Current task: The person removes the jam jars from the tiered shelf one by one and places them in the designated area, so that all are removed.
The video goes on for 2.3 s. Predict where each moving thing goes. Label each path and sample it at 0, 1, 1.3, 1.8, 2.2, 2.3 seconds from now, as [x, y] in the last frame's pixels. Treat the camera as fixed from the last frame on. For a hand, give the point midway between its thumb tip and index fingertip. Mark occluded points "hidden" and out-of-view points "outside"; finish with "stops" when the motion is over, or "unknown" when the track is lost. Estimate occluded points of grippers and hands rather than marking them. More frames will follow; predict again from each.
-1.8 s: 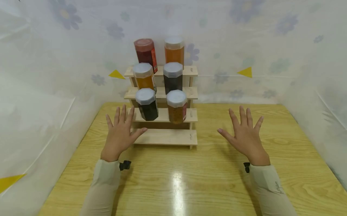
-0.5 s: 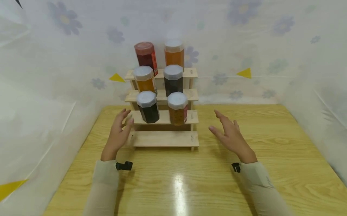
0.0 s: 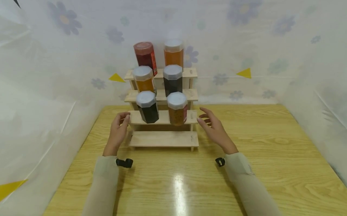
left hand: [131, 114] [135, 127] [136, 127] [137, 129] stops

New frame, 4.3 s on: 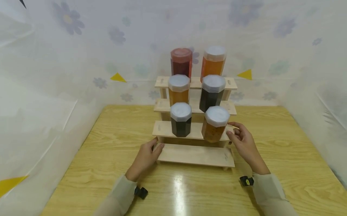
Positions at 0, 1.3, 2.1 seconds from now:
right hand: [229, 127] [241, 118] [244, 71]

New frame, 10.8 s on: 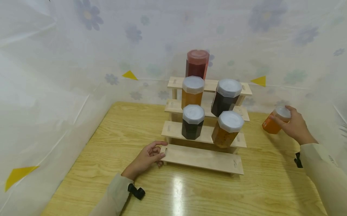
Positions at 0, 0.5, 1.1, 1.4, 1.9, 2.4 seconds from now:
right hand: [282, 110] [280, 101] [277, 81] [272, 72] [261, 58] [245, 48]

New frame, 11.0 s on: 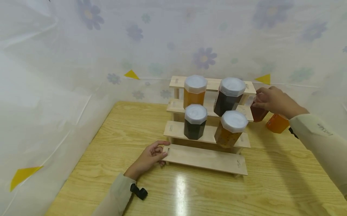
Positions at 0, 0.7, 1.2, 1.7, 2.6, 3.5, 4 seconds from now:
dark red jam jar with red lid: [260, 110] [259, 114] stops
right hand: [257, 100] [255, 105] [255, 107] [254, 108] [255, 108] [261, 101] [269, 93]

